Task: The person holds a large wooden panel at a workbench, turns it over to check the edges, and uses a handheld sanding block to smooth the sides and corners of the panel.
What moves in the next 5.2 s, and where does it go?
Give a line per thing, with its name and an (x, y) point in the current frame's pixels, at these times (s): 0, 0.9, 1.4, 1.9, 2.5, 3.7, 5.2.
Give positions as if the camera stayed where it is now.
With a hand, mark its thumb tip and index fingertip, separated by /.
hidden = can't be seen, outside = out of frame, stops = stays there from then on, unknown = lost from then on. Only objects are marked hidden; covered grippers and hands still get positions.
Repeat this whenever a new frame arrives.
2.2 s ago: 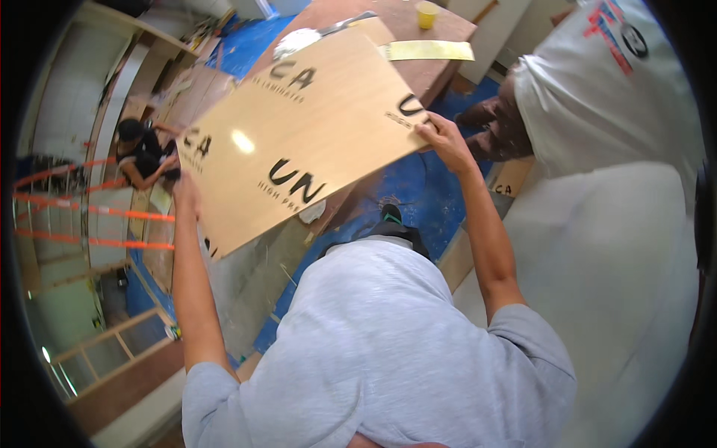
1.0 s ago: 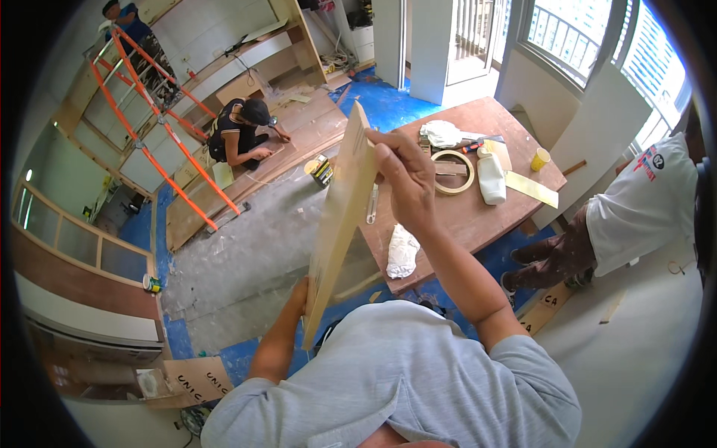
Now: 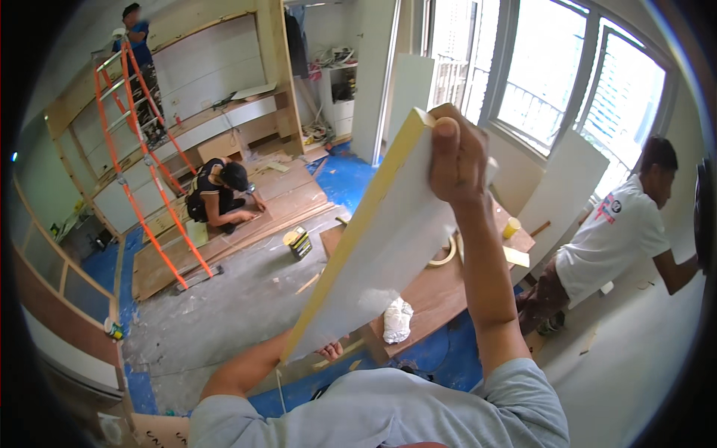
white laminated wooden panel: (375, 235) (475, 250) (482, 236) (456, 233) (476, 224) (437, 197) (470, 214)
sandpaper-wrapped wooden sanding block: (460, 243) (460, 243) hidden hidden hidden (396, 241) (410, 160)
left hand: (343, 338)/(356, 349) (345, 287)/(344, 284) (401, 169)/(405, 154) (398, 159)/(397, 145) (405, 171)/(399, 161) (393, 245)/(399, 234) (405, 144)/(401, 137)
right hand: (435, 116)/(428, 131) (445, 171)/(462, 173) (403, 172)/(405, 169) (398, 167)/(397, 172) (431, 174)/(426, 159) (450, 181)/(438, 164) (440, 167)/(422, 153)

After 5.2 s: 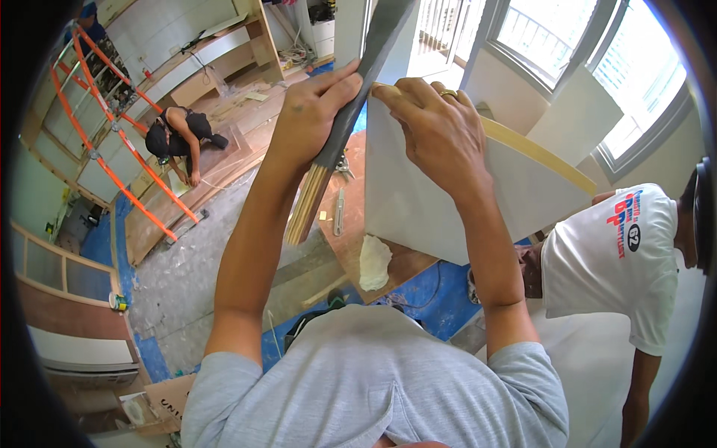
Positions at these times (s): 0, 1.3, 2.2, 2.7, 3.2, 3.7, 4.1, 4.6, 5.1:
white laminated wooden panel: (454, 190) (447, 213) (412, 204) (379, 202) (395, 212) (426, 219) (442, 222) (437, 213) (404, 204)
sandpaper-wrapped wooden sanding block: (342, 121) (343, 148) (322, 133) (332, 170) (358, 153) (363, 162) (355, 151) (324, 158) (335, 176)
left hand: (354, 82)/(354, 69) (351, 109)/(360, 86) (319, 86)/(332, 76) (328, 157)/(339, 142) (354, 155)/(361, 123) (364, 135)/(367, 112) (364, 119)/(362, 101) (316, 134)/(324, 114) (329, 166)/(341, 148)
right hand: (412, 114)/(383, 94) (408, 134)/(388, 113) (416, 140)/(398, 108) (395, 153)/(393, 114) (400, 157)/(399, 130) (393, 154)/(393, 136) (392, 141)/(391, 135) (390, 136)/(393, 117) (416, 154)/(394, 141)

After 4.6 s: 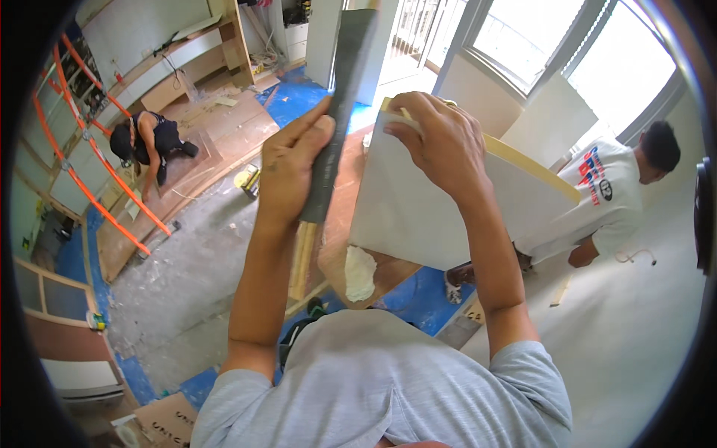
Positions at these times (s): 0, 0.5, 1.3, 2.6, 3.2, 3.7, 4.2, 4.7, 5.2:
white laminated wooden panel: (443, 196) (411, 189) (424, 194) (447, 186) (401, 160) (376, 138) (380, 129) (368, 114) (376, 120)
sandpaper-wrapped wooden sanding block: (330, 146) (334, 167) (384, 133) (335, 134) (324, 128) (332, 131) (335, 136) (335, 131) (342, 104)
left hand: (326, 120)/(329, 104) (329, 157)/(338, 140) (386, 120)/(382, 99) (336, 125)/(327, 108) (321, 129)/(320, 111) (327, 136)/(331, 124) (328, 144)/(333, 130) (331, 136)/(334, 125) (336, 119)/(341, 98)
right hand: (396, 124)/(398, 107) (419, 142)/(401, 130) (413, 133)/(411, 113) (385, 96)/(397, 87) (395, 110)/(399, 54) (390, 84)/(405, 80) (428, 40)/(422, 56) (401, 83)/(399, 66) (406, 92)/(405, 62)

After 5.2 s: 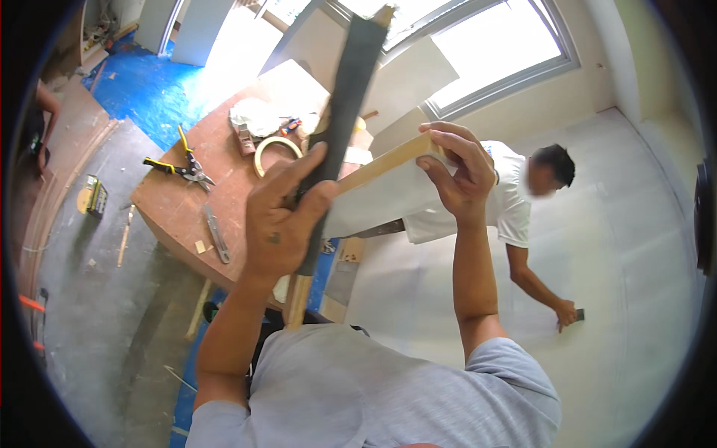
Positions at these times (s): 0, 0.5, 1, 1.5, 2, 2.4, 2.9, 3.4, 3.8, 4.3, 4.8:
white laminated wooden panel: (381, 190) (424, 231) (431, 240) (426, 247) (399, 229) (382, 209) (283, 264) (246, 296) (240, 282) (247, 286) (244, 281)
sandpaper-wrapped wooden sanding block: (328, 162) (403, 175) (391, 220) (291, 186) (287, 210) (277, 221) (248, 337) (244, 355) (236, 339) (237, 343) (224, 358)
left hand: (327, 188)/(320, 149) (419, 172)/(408, 137) (409, 210)/(388, 171) (308, 164)/(289, 135) (278, 207)/(284, 184) (267, 209)/(272, 181) (228, 347)/(229, 325) (230, 364)/(223, 346) (224, 348)/(222, 334) (222, 352)/(223, 339) (206, 357)/(199, 339)
right hand: (416, 161)/(430, 134) (413, 172)/(427, 163) (413, 193)/(417, 187) (404, 206)/(410, 181) (454, 202)/(460, 189) (471, 153)/(462, 144) (212, 140)/(219, 122) (143, 265)/(157, 242) (148, 245)/(152, 232) (234, 291)/(219, 283) (313, 253)/(305, 257)

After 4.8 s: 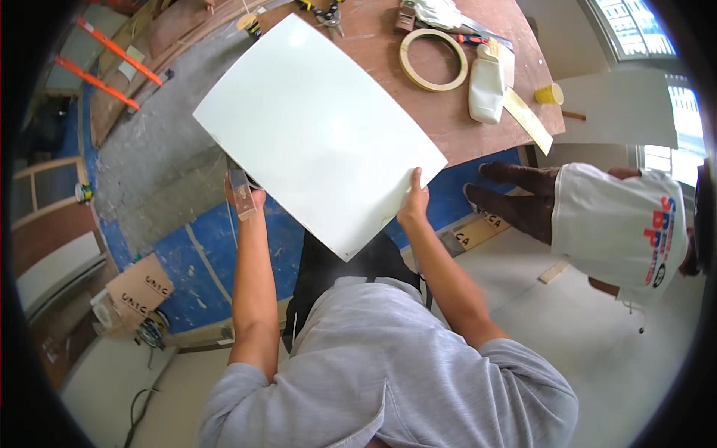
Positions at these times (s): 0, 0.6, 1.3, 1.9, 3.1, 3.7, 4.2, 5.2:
white laminated wooden panel: (319, 134) (315, 144) (324, 191) (325, 150) (315, 154) (333, 148) (327, 150) (327, 154)
sandpaper-wrapped wooden sanding block: (241, 188) (247, 239) (296, 288) (292, 238) (301, 261) (324, 230) (310, 227) (293, 214)
left hand: (225, 171)/(236, 155) (225, 220)/(235, 204) (274, 275)/(281, 265) (270, 228)/(278, 214) (286, 263)/(286, 253) (319, 234)/(311, 230) (317, 231)/(305, 226) (296, 219)/(283, 216)
right hand: (417, 168)/(410, 172) (435, 156)/(428, 161) (425, 156)/(427, 157) (434, 115)/(437, 124) (309, 203)/(287, 187) (304, 212)/(281, 187) (306, 201)/(285, 186) (312, 198)/(289, 183)

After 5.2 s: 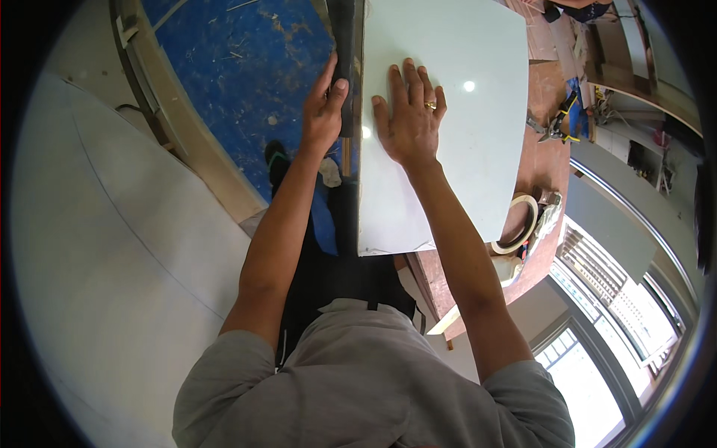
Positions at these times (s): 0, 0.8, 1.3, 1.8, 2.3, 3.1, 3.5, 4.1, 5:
white laminated wooden panel: (443, 125) (441, 111) (441, 107) (443, 110) (444, 107) (442, 114) (439, 111) (442, 110) (468, 115)
sandpaper-wrapped wooden sanding block: (344, 73) (266, 123) (224, 135) (229, 139) (220, 143) (221, 138) (224, 137) (246, 142) (349, 205)
left hand: (344, 79)/(334, 57) (266, 145)/(258, 126) (224, 157)/(221, 141) (226, 160)/(220, 141) (219, 166)/(214, 148) (221, 160)/(215, 142) (224, 160)/(218, 141) (244, 164)/(235, 143) (335, 203)/(350, 194)
right hand: (376, 101)/(397, 69) (367, 80)/(387, 59) (363, 68)/(404, 39) (367, 66)/(397, 41) (369, 50)/(398, 21) (370, 66)/(384, 40) (375, 59)/(395, 38) (358, 35)/outside outside

